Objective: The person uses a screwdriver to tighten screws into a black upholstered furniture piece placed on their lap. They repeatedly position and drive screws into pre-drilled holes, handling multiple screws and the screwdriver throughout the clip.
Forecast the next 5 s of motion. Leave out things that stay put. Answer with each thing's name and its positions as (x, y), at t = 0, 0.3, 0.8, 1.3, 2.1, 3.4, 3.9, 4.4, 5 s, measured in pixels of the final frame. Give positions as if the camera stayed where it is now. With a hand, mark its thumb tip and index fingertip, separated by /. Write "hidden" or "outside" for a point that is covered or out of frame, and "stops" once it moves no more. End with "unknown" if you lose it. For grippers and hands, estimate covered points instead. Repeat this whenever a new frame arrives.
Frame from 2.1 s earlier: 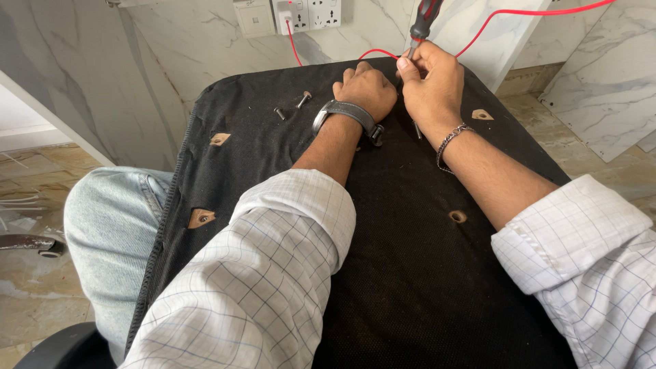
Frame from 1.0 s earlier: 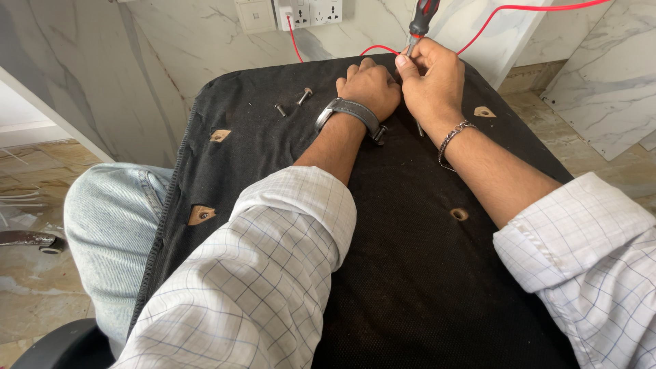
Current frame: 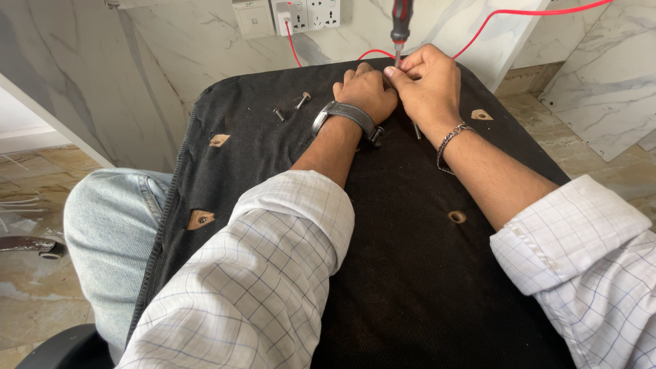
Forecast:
red and black screwdriver: (401, 29) (412, 30) (414, 31) (408, 29) (436, 26) (431, 29) (432, 29) (442, 27) (405, 20)
black screw: (376, 134) (376, 134) (376, 134) (377, 140) (392, 145) (374, 136) (378, 145) (368, 122) (342, 155)
left hand: (391, 89)/(384, 96) (393, 91)/(385, 96) (394, 92)/(385, 92) (403, 94)/(391, 90) (398, 95)/(389, 82) (396, 101)/(389, 100) (397, 93)/(388, 86) (382, 57)/(371, 68) (358, 82)/(343, 91)
right hand: (390, 68)/(402, 69) (394, 72)/(405, 73) (395, 73)/(407, 73) (396, 71)/(407, 76) (414, 59)/(419, 59) (408, 57)/(416, 60) (412, 57)/(415, 56) (418, 53)/(421, 55) (374, 69)/(378, 75)

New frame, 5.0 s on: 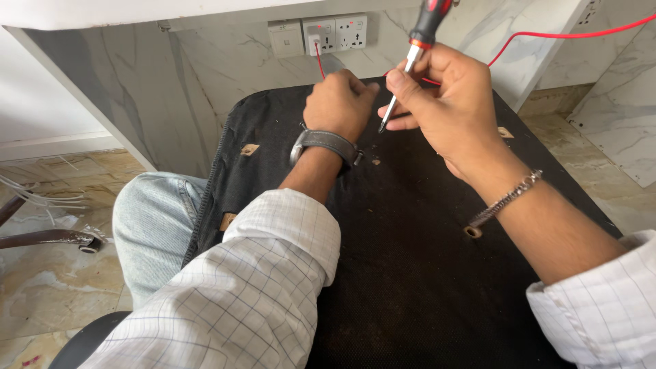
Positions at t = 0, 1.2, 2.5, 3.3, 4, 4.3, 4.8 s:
red and black screwdriver: (424, 31) (424, 61) (410, 70) (403, 77) (404, 81) (407, 81) (430, 66)
left hand: (376, 88)/(361, 97) (359, 88)/(347, 103) (357, 97)/(346, 110) (357, 98)/(345, 111) (356, 99)/(343, 111) (352, 96)/(338, 106) (344, 101)/(322, 112)
right hand: (393, 76)/(396, 82) (379, 97)/(378, 100) (371, 104)/(376, 106) (362, 118)/(367, 123) (360, 116)/(360, 124) (362, 117)/(364, 124) (392, 88)/(388, 98)

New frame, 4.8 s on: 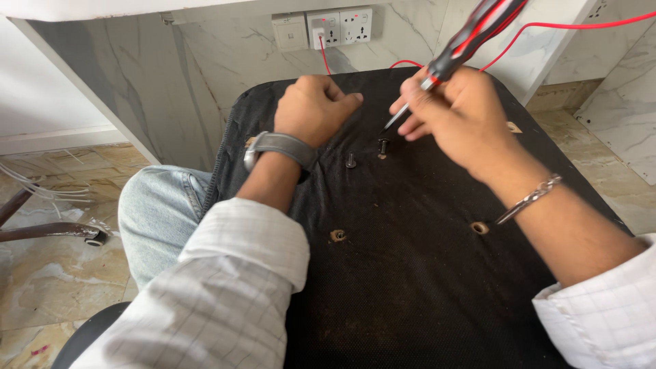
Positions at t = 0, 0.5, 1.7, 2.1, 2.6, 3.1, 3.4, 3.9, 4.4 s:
red and black screwdriver: (444, 65) (511, 94) (458, 203) (485, 182) (421, 83) (426, 100) (458, 111) (470, 133) (474, 132)
dark round-headed screw: (351, 161) (351, 161) hidden hidden (344, 162) (366, 120) (352, 127) (363, 142) (361, 138)
left hand: (358, 100)/(337, 110) (335, 160)/(309, 132) (412, 209)/(406, 155) (409, 220)/(398, 167) (347, 167)/(340, 162) (371, 125)/(372, 117) (354, 134)/(353, 127) (368, 149)/(357, 147) (371, 146)/(360, 140)
right hand: (406, 86)/(402, 96) (474, 122)/(462, 136) (414, 187)/(411, 198) (434, 173)/(418, 185) (392, 101)/(390, 119) (384, 111)/(384, 134) (412, 108)/(409, 124) (404, 127)/(407, 136) (411, 129)/(415, 137)

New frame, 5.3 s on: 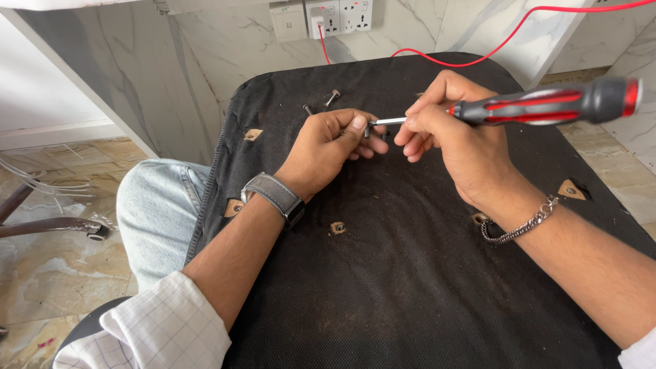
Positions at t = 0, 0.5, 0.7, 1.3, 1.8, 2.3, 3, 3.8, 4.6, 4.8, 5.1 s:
red and black screwdriver: (485, 112) (501, 102) (500, 105) (495, 104) (497, 105) (495, 104) (489, 110) (475, 117) (472, 117) (472, 117) (478, 114)
left hand: (365, 118)/(382, 130) (359, 107)/(372, 140) (359, 108)/(359, 147) (360, 112)/(351, 149) (361, 115)/(350, 151) (363, 114)/(354, 153) (365, 114)/(368, 128) (365, 114)/(366, 126) (368, 119)/(375, 127) (368, 120)/(378, 124) (374, 126)/(384, 122)
right hand: (417, 111)/(417, 118) (429, 101)/(432, 110) (427, 105)/(428, 114) (423, 107)/(424, 117) (426, 106)/(428, 116) (424, 107)/(426, 120) (422, 104)/(423, 113) (411, 112)/(408, 119) (409, 119)/(408, 126) (410, 117)/(409, 124) (415, 114)/(415, 123)

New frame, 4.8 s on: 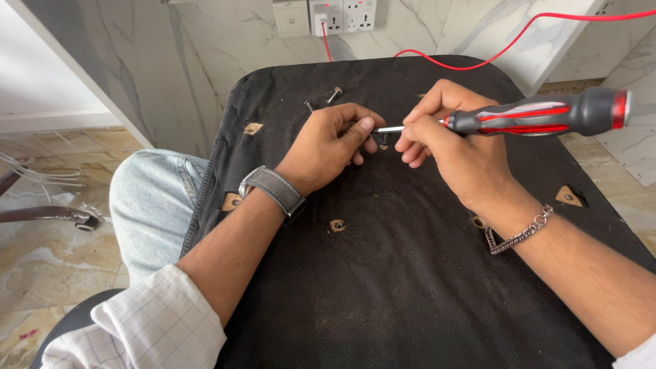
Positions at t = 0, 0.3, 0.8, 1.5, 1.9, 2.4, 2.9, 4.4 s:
red and black screwdriver: (476, 122) (481, 119) (483, 119) (483, 113) (483, 117) (481, 113) (476, 121) (394, 135)
dark round-headed screw: (374, 130) (380, 130) (376, 126) (381, 137) (382, 139) (385, 133) (378, 132) (350, 163)
left hand: (371, 121)/(380, 125) (376, 127)/(387, 123) (373, 125)/(386, 120) (377, 131)/(387, 127) (381, 129)/(386, 131) (380, 128)/(382, 130) (376, 123)/(378, 126) (342, 72)/(352, 89)
right hand: (414, 119)/(413, 127) (419, 117)/(418, 125) (423, 116)/(423, 126) (422, 117)/(421, 128) (420, 118)/(420, 128) (420, 122)/(423, 136) (419, 118)/(418, 128) (360, 161)/(361, 163)

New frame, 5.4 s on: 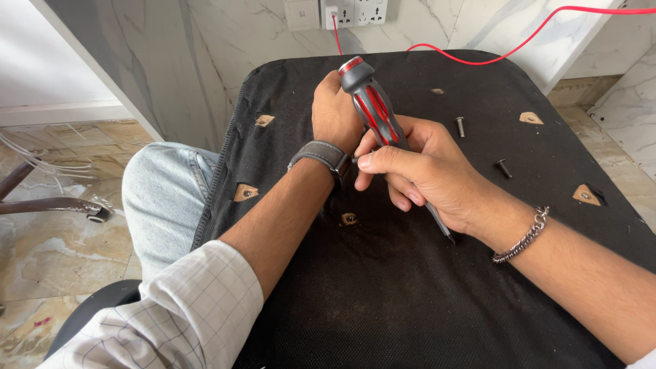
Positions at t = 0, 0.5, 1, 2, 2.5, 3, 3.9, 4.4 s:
red and black screwdriver: (386, 129) (389, 127) (386, 130) (385, 130) (401, 114) (428, 100) (480, 62) (542, 51)
dark round-headed screw: (355, 160) (356, 157) (354, 159) (357, 157) (371, 140) (377, 117) (386, 81) (394, 98)
left hand: (359, 70)/(360, 78) (358, 68)/(365, 88) (357, 76)/(360, 81) (365, 87)/(372, 96) (355, 72)/(374, 94) (402, 97)/(409, 126) (380, 81)/(381, 94) (388, 96)/(387, 107)
right hand: (367, 159)/(366, 157) (369, 155)/(368, 155) (370, 156)/(366, 157) (367, 156)/(368, 158) (381, 139)/(378, 137) (404, 118)/(408, 116) (472, 63)/(447, 83) (573, 17)/(521, 57)

